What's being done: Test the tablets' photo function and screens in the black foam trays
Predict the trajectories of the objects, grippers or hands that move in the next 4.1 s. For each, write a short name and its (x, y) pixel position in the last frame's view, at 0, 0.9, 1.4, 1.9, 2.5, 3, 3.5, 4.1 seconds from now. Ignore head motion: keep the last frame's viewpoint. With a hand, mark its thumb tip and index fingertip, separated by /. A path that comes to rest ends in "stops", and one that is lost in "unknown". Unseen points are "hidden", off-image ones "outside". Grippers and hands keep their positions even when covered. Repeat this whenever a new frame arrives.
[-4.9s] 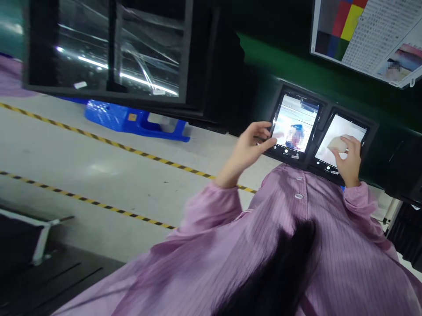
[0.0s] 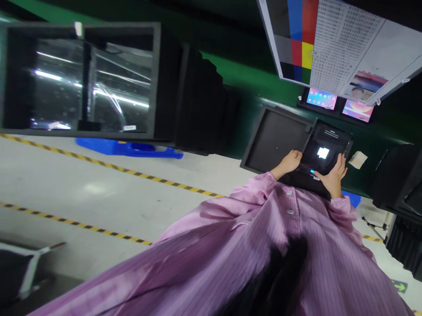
black tablet: (323, 154) (311, 157) (294, 157) (287, 158) (312, 141) (318, 140) (321, 148) (304, 161)
left hand: (300, 152)/(302, 157) (287, 155)/(285, 152) (265, 158)/(264, 152) (257, 159)/(260, 153) (283, 185)/(248, 129) (285, 189)/(250, 132) (288, 192)/(252, 133) (256, 154)/(276, 145)
right hand: (316, 168)/(340, 154) (353, 148)/(354, 144) (363, 154)/(358, 140) unknown

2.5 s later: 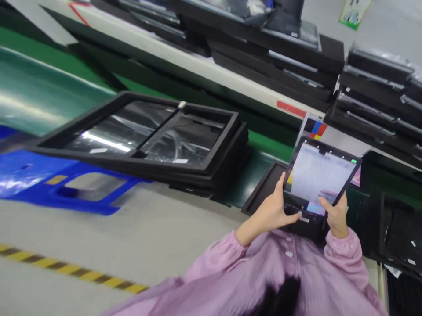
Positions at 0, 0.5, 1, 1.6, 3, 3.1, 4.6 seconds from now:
small beige cloth: hidden hidden hidden hidden (343, 206) (343, 204) (326, 214)
black tablet: (318, 180) (323, 178) (323, 185) (310, 198) (312, 205) stops
left hand: (298, 214)/(281, 171) (300, 216)/(284, 172) (300, 221)/(284, 173) (281, 189)/(289, 186) (301, 213)/(295, 201) (302, 218)/(295, 201) (306, 227)/(294, 199)
right hand: (319, 197)/(330, 185) (319, 198)/(335, 179) (319, 198)/(334, 183) (338, 191)/(343, 182) (340, 203)/(345, 202) (340, 204)/(346, 203) (314, 228)/(327, 215)

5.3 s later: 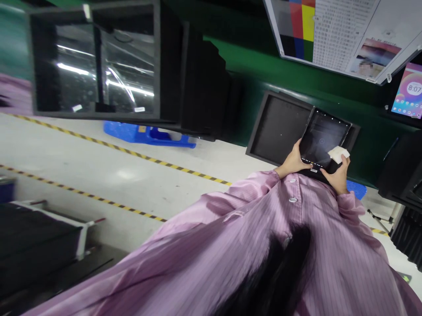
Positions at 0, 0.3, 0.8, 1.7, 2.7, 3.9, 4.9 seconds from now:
small beige cloth: (338, 154) (339, 155) (339, 154) (339, 155) (378, 150) stops
left hand: (312, 166)/(302, 137) (312, 166)/(302, 137) (312, 165)/(301, 137) (312, 168)/(301, 138) (302, 143)/(303, 143) (304, 146)/(305, 145) (302, 142)/(302, 145)
right hand: (322, 169)/(340, 155) (321, 168)/(340, 155) (320, 168)/(340, 155) (322, 167)/(340, 155) (356, 138)/(366, 129) (323, 142)/(346, 130) (329, 148)/(344, 132)

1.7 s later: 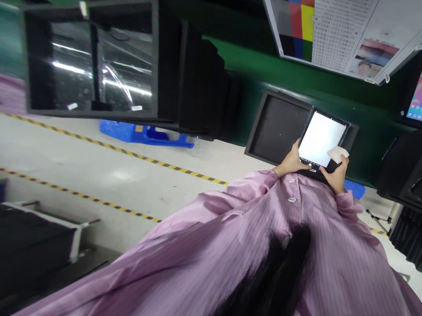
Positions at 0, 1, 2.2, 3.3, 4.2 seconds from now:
small beige cloth: (338, 154) (377, 150) stops
black tablet: (322, 140) (320, 144) (319, 147) (319, 143) (308, 146)
left hand: (311, 168)/(300, 138) (301, 143)/(302, 143) (303, 146)/(304, 145) (301, 142)/(301, 145) (122, 111)/(118, 105)
right hand: (321, 167)/(339, 155) (355, 138)/(365, 129) (322, 142)/(345, 130) (328, 148)/(343, 132) (322, 149)/(329, 144)

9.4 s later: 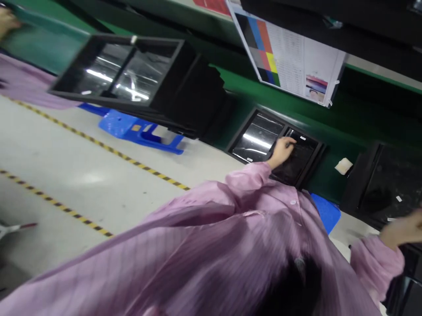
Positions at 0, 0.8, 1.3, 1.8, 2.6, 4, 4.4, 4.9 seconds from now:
left hand: (292, 147)/(297, 145) (241, 157)/(237, 153) (242, 157)/(239, 150) (253, 150)/(250, 142) (285, 136)/(289, 125) (243, 149)/(248, 145) (250, 160)/(257, 159) (239, 157)/(246, 156)
right hand: (400, 200)/(402, 188) (275, 175)/(271, 169) (277, 175)/(274, 169) (276, 171)/(276, 164) (282, 174)/(282, 169) (275, 180)/(271, 172) stops

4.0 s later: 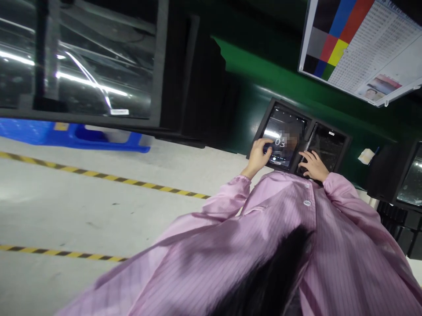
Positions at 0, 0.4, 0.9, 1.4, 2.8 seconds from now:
left hand: (270, 148)/(273, 143) (280, 160)/(286, 156) (266, 157)/(272, 154) (266, 158)/(271, 156) (280, 148)/(290, 145)
right hand: (305, 174)/(299, 167) (305, 175)/(299, 166) (304, 174)/(299, 166) (310, 174)/(301, 162) (350, 136)/(358, 129)

